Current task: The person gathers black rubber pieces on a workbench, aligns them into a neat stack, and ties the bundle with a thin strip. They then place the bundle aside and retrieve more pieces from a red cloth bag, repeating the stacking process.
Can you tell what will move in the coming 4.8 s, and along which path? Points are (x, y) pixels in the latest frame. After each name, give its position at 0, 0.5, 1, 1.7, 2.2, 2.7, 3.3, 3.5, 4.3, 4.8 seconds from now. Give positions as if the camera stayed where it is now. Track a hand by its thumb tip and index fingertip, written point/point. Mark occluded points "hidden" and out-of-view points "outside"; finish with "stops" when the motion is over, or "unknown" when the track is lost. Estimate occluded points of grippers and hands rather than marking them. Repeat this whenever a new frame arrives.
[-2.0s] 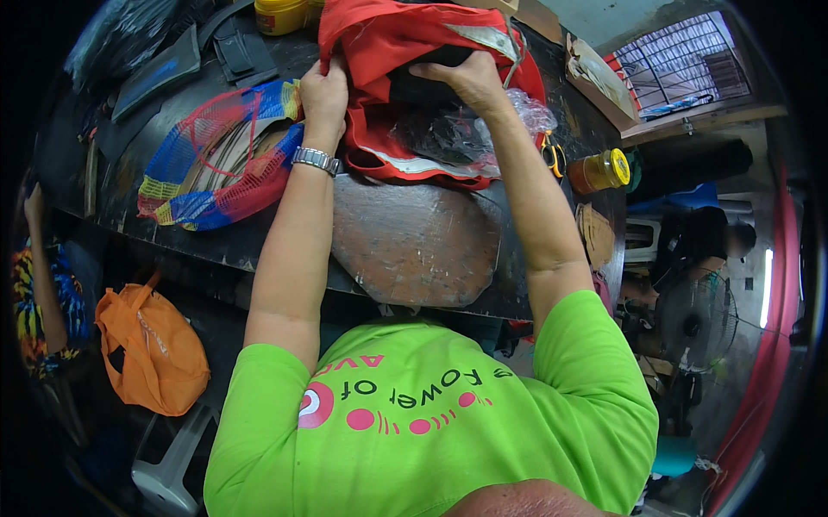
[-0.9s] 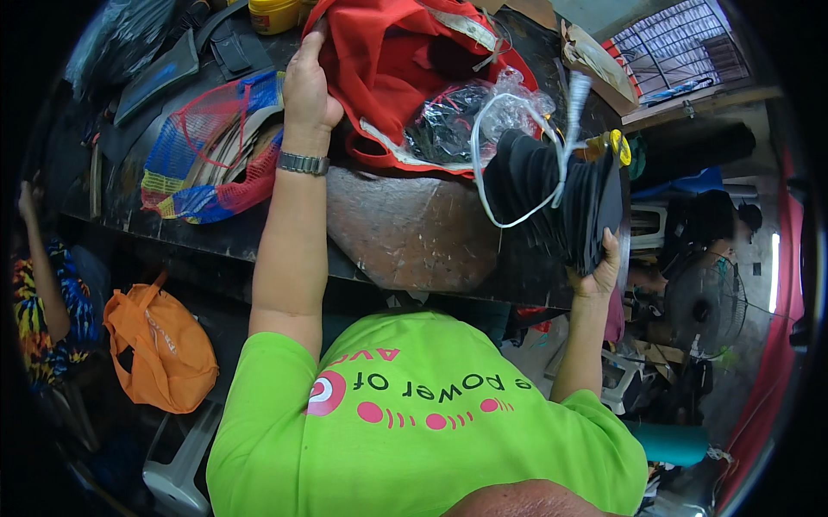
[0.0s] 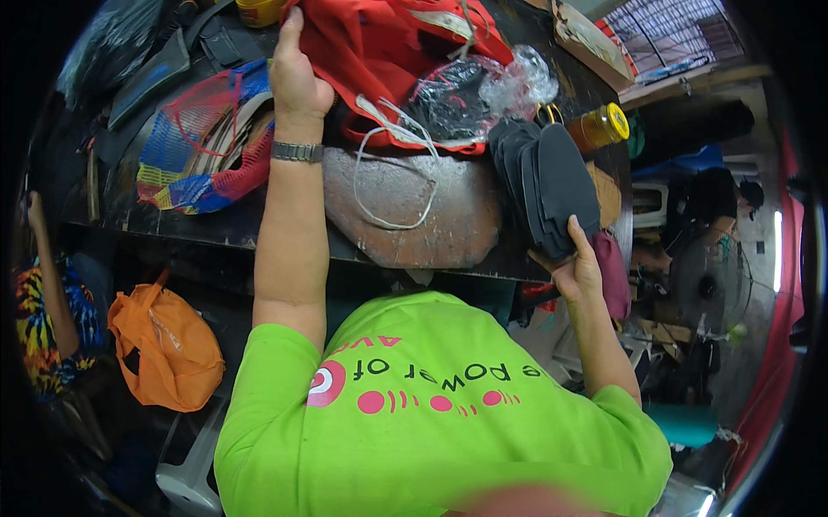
red cloth bag: (386, 58) (385, 68) (391, 59) (378, 53) (372, 45) (376, 44) (384, 45) (386, 44) (380, 55) (381, 51)
stack of black rubber pieces: (543, 187) (543, 185) (524, 167) (524, 167) (524, 167) (524, 167) (524, 167) (524, 167) (543, 185) (545, 188)
left hand: (284, 14)/outside (290, 15)/(301, 1) (311, 18)/outside (291, 17)/(310, 0) (267, 20)/outside (269, 19)/outside (286, 14)/outside (292, 14)/outside (296, 18)/(312, 6) (307, 21)/(323, 12)
right hand: (569, 219)/(561, 212) (569, 229)/(615, 213) (485, 167)/(482, 136) (417, 48)/(414, 26) outside (428, 22)/outside (425, 18)/outside (427, 33)/(409, 10) (567, 236)/(569, 193) (549, 251)/(560, 205)

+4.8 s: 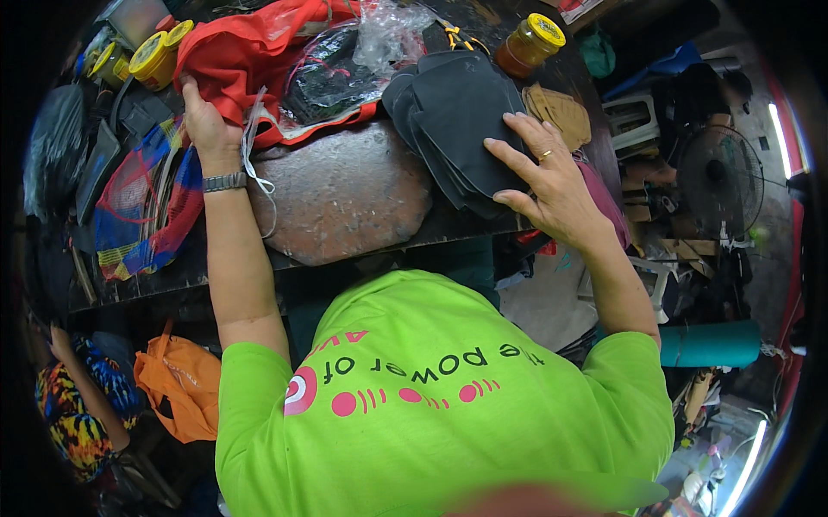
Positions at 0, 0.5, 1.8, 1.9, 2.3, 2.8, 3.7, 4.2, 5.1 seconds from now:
red cloth bag: (265, 62) (252, 74) (241, 85) (240, 82) (247, 82) (259, 70) (299, 50) (314, 24) (313, 83)
stack of black rubber pieces: (459, 129) (425, 142) (407, 162) stops
thin white tying strip: (257, 165) (257, 165) (330, 32) hidden hidden hidden hidden hidden hidden
clear plastic bag of dark items: (352, 62) (352, 62) (352, 62) (352, 62) (352, 62) (346, 36) hidden hidden hidden
left hand: (184, 73)/(200, 55) (185, 72)/(199, 54) (174, 77)/(191, 50) (174, 76)/(189, 49) (176, 75)/(189, 53) (222, 58)/(240, 40) (330, 86)/(335, 62) (372, 65)/(356, 44) (364, 218)/(347, 148)
right hand: (494, 197)/(489, 143) (435, 227)/(418, 183) (316, 25)/(326, 15) (321, 11)/outside (377, 80)/(345, 24) outside (393, 24)/outside outside (513, 143)/(508, 127)

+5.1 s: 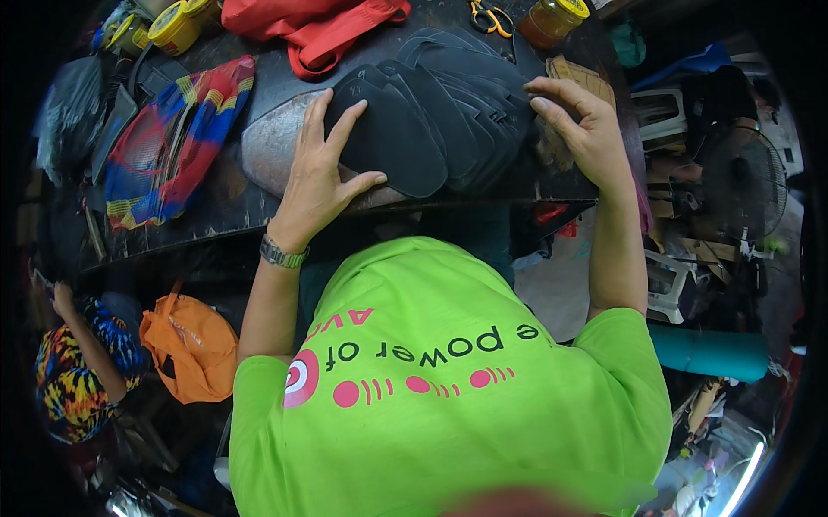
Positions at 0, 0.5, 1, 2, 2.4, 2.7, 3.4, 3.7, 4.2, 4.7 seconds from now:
stack of black rubber pieces: (430, 116) (402, 119) (433, 110) (434, 117) (424, 117) stops
amber jar with yellow lid: (554, 18) (554, 18) (554, 18) (579, 34) stops
left hand: (378, 175)/(363, 102) (376, 162)/(321, 85) (370, 163)/(341, 97) (373, 168)/(349, 100) (380, 168)/(334, 88) (381, 167)/(334, 90) (369, 166)/(352, 135) (368, 168)/(351, 125) (371, 162)/(342, 111) (369, 164)/(338, 105)
right hand: (535, 105)/(530, 89) (443, 97)/(439, 71) (575, 51)/(573, 34) (572, 24)/outside (493, 106)/(495, 80) (500, 130)/(506, 109) (455, 170)/(471, 120) (441, 180)/(459, 126) (439, 176)/(440, 131) (431, 169)/(444, 97)

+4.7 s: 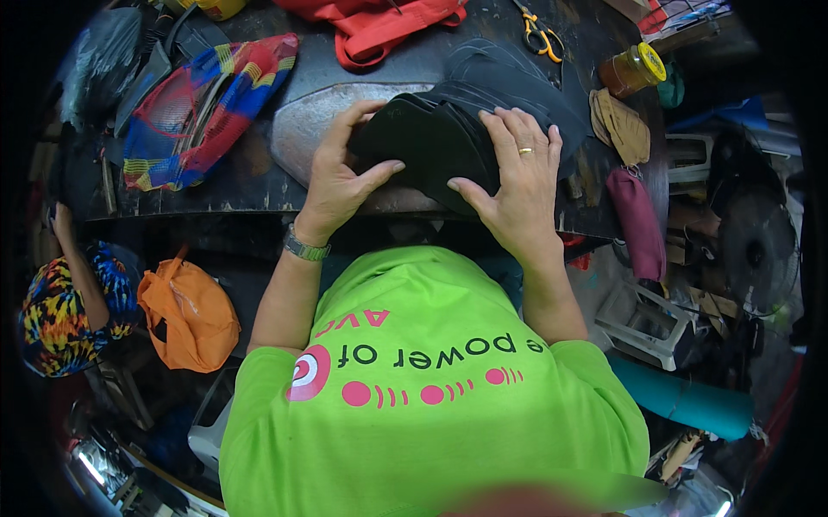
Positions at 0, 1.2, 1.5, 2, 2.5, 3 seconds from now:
red cloth bag: (373, 22) (460, 2) outside stops
stack of black rubber pieces: (463, 127) (464, 124) (461, 126) (463, 131) (485, 130) (484, 132)
left hand: (399, 166)/(379, 102) (443, 8)/outside (395, 145)/(399, 103) (408, 165)/(393, 90) (439, 177)/(418, 80) (444, 175)/(426, 79)
right hand: (460, 182)/(487, 113) (457, 180)/(482, 112) (456, 180)/(480, 111) (473, 170)/(509, 103) (568, 92)/(546, 91) (548, 109)/(548, 93)

